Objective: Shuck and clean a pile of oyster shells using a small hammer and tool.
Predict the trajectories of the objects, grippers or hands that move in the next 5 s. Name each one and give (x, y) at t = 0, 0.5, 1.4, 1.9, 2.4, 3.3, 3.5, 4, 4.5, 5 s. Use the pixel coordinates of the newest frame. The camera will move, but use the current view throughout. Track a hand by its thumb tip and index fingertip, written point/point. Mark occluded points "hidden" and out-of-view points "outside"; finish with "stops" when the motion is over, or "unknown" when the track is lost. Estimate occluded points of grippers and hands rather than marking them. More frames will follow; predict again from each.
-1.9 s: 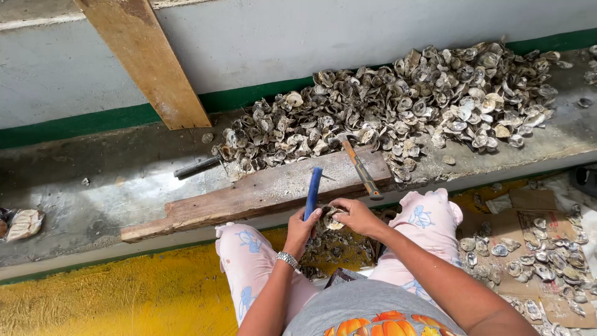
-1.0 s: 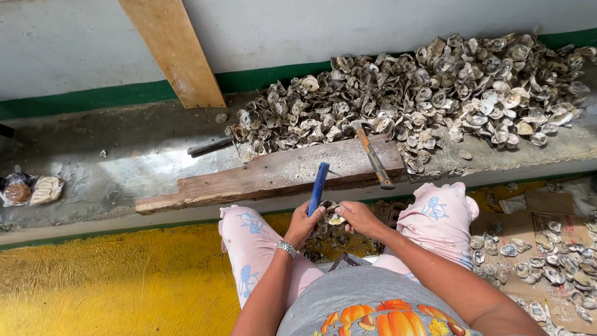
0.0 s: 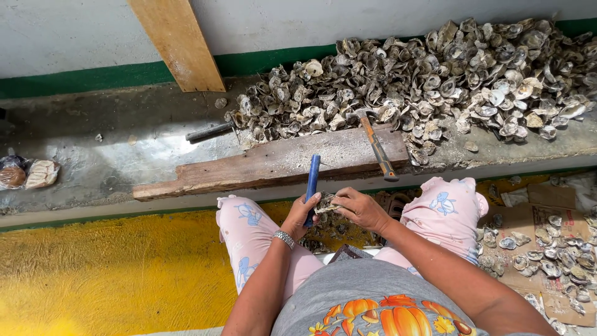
blue-handled punch tool: (312, 189) (311, 188) (317, 175) (321, 177) (318, 178) (338, 185) (331, 183) (280, 168) (245, 153) (247, 150)
oyster shell with yellowish edge: (326, 204) (330, 201) (345, 173) (348, 168) (347, 173) (363, 180) (356, 177) (464, 173) hidden hidden
left hand: (319, 193)/(319, 199) (322, 196)/(320, 197) (314, 193)/(310, 184) (315, 194)/(314, 189) (310, 195)/(311, 192) (327, 201)/(323, 197) (321, 199)/(321, 195) (282, 183)/(288, 187) (247, 163)/(258, 164) (260, 157)/(262, 161)
right hand: (337, 213)/(329, 198) (334, 197)/(340, 197) (349, 188)/(349, 178) (353, 185)/(354, 178) (356, 184)/(359, 183) (368, 171)/(365, 179) (365, 171)/(365, 180) (476, 173)/(472, 179) (516, 248)/(520, 254) (317, 121)/(317, 122)

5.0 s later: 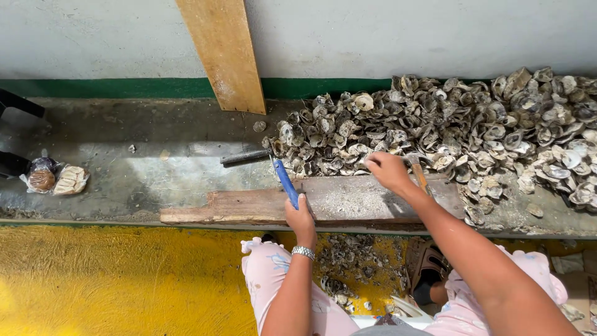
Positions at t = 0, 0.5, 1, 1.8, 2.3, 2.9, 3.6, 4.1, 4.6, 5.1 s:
blue-handled punch tool: (287, 184) (292, 183) (291, 184) (294, 182) (346, 186) (342, 191) (345, 192) (352, 195) (309, 199) (327, 197)
claw hammer: (424, 184) (424, 184) (424, 184) (424, 184) (424, 187) (420, 179) (375, 191) (421, 186) stops
small white oyster shell: hidden hidden hidden (328, 141) (367, 185) (367, 185) (367, 185) (367, 185) (365, 177) (363, 178)
left hand: (301, 194)/(302, 198) (305, 194)/(305, 198) (304, 195)/(305, 200) (307, 193)/(306, 196) (342, 201)/(343, 207) (340, 204)/(337, 208) (343, 205)/(338, 205) (347, 211)/(346, 210) (310, 214)/(315, 222) (327, 213)/(325, 215)
right hand: (368, 162)/(367, 162) (296, 150)/(289, 128) (350, 137)/(343, 135) (338, 147)/(335, 144) (426, 210)/(438, 190) (428, 207)/(432, 204) (390, 217)/(394, 213) (429, 210)/(440, 199) (364, 178)/(364, 175) (361, 185)/(366, 169)

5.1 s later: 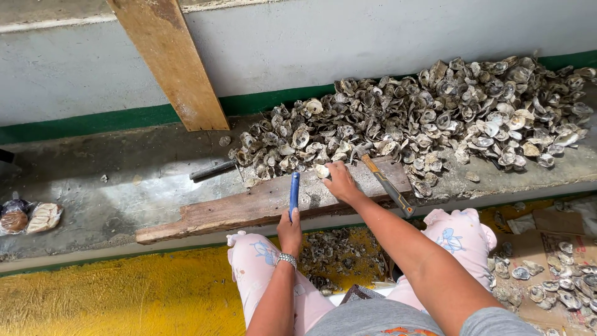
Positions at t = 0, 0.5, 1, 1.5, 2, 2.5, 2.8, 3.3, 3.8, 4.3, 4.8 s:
blue-handled punch tool: (294, 195) (283, 195) (268, 201) (268, 195) (266, 195) (270, 194) (272, 193) (287, 188) (319, 199) stops
claw hammer: (384, 181) (384, 181) (384, 181) (384, 181) (384, 181) (384, 181) (384, 181) (384, 181) (382, 187) (378, 205) (373, 211)
small white oyster shell: (321, 171) (363, 158) hidden hidden hidden hidden hidden hidden hidden hidden hidden
round gray and white oyster shell: hidden hidden hidden hidden hidden (289, 133) (301, 138) (326, 188) (334, 194) stops
left hand: (295, 209)/(295, 212) (292, 207)/(289, 218) (283, 210)/(274, 213) (282, 206)/(275, 210) (280, 203)/(278, 208) (283, 204)/(281, 210) (284, 203)/(282, 210) (289, 198)/(294, 202) (313, 207)/(308, 215) stops
right hand: (323, 181)/(327, 166) (368, 164)/(368, 166) (515, 248)/(531, 243) (406, 181)/(406, 174) (346, 160)/(344, 155) (301, 139)/(300, 136) (314, 141)/(311, 143) (343, 195)/(333, 189) (385, 203)/(396, 197) (385, 230)/(380, 230) (376, 232)/(377, 235)

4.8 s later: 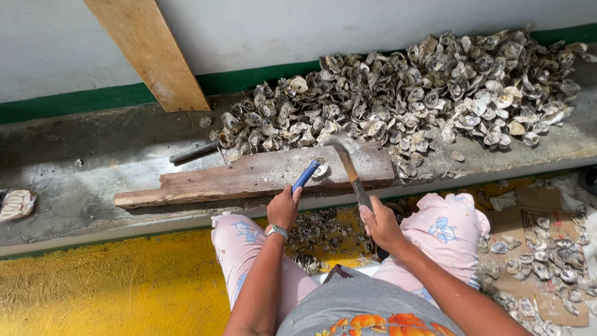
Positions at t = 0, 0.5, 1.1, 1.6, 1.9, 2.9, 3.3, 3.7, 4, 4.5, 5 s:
blue-handled punch tool: (304, 177) (300, 180) (304, 192) (312, 197) (308, 196) (293, 199) (295, 184) (296, 205) (281, 197) (282, 180) (285, 178)
claw hammer: (357, 186) (362, 170) (357, 172) stops
round gray and white oyster shell: (319, 170) (319, 170) (322, 184) (332, 190) (335, 189) (488, 292) hidden hidden hidden hidden hidden
left hand: (300, 188)/(291, 195) (295, 189)/(294, 198) (296, 202)/(301, 212) (304, 208)/(300, 206) (301, 207)/(298, 208) (294, 205)/(296, 212) (296, 188)/(297, 196) (297, 212)/(298, 222) (284, 205)/(286, 214) (284, 192)/(283, 195) (285, 189)/(285, 193)
right hand: (361, 207)/(362, 210) (364, 186)/(370, 189) (323, 174)/(331, 181) (336, 183)/(336, 174) (342, 184)/(344, 175) (498, 294)/(496, 295) (485, 280)/(487, 288) (482, 251)/(481, 252) (467, 172)/(465, 171) (329, 131)/(328, 129) (321, 120)/(316, 117)

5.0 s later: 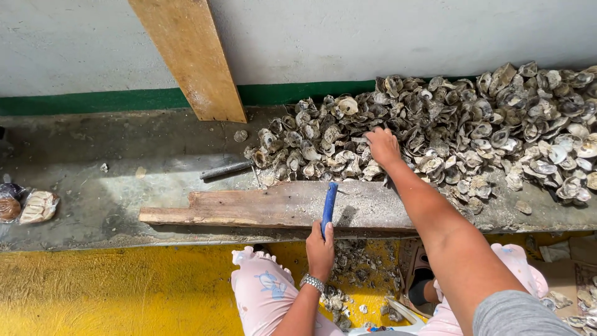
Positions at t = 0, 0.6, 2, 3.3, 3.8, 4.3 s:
blue-handled punch tool: (328, 208) (322, 211) (318, 208) (349, 220) (314, 192) (317, 199)
claw hammer: (432, 232) (432, 232) hidden (416, 233) (447, 228) (403, 207)
small gray oyster shell: (367, 139) (376, 212) hidden hidden hidden hidden
rough clustered oyster shell: hidden hidden (357, 169) (364, 216) (364, 216) (366, 202)
left hand: (329, 222)/(326, 224) (323, 222)/(323, 224) (321, 220)/(321, 223) (344, 228)/(336, 224) (308, 202)/(298, 197) (357, 205)/(344, 199)
right hand: (370, 142)/(364, 137) (381, 208)/(375, 209) (363, 169)/(358, 164) (406, 242)/(406, 237) (426, 209)/(425, 208) (390, 214)/(391, 207)

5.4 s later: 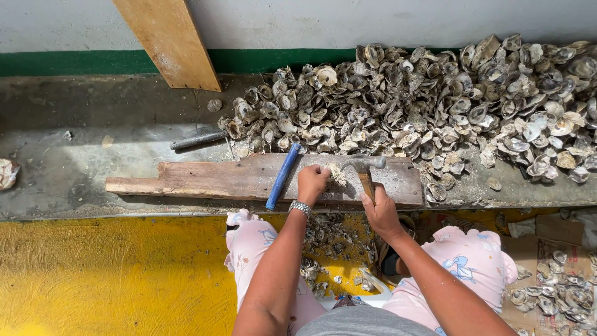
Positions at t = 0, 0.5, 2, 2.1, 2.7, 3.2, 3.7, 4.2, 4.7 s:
blue-handled punch tool: (283, 175) (283, 175) (281, 173) (282, 173) (287, 197) (292, 199) (291, 195) (298, 198) (319, 218)
claw hammer: (369, 191) (359, 192) (394, 204) (395, 213) (372, 250) (345, 228) (333, 204) (390, 182) (398, 197)
rough clustered oyster shell: (335, 175) (333, 175) (316, 181) (316, 181) (316, 181) (316, 181) (316, 181) (316, 181) (347, 183)
left hand: (328, 169)/(322, 179) (325, 170)/(322, 179) (285, 186)/(270, 176) (280, 187)/(267, 180) (287, 204)/(279, 200) (289, 205)/(280, 194) (288, 205)/(280, 190) (293, 206)/(286, 193) (306, 225)/(303, 209)
right hand: (362, 194)/(367, 193) (355, 197)/(359, 195) (385, 191)/(387, 181) (390, 198)/(384, 190) (359, 227)/(356, 218) (332, 207)/(329, 199) (326, 200)/(324, 191) (383, 180)/(394, 176) (346, 188)/(351, 185)

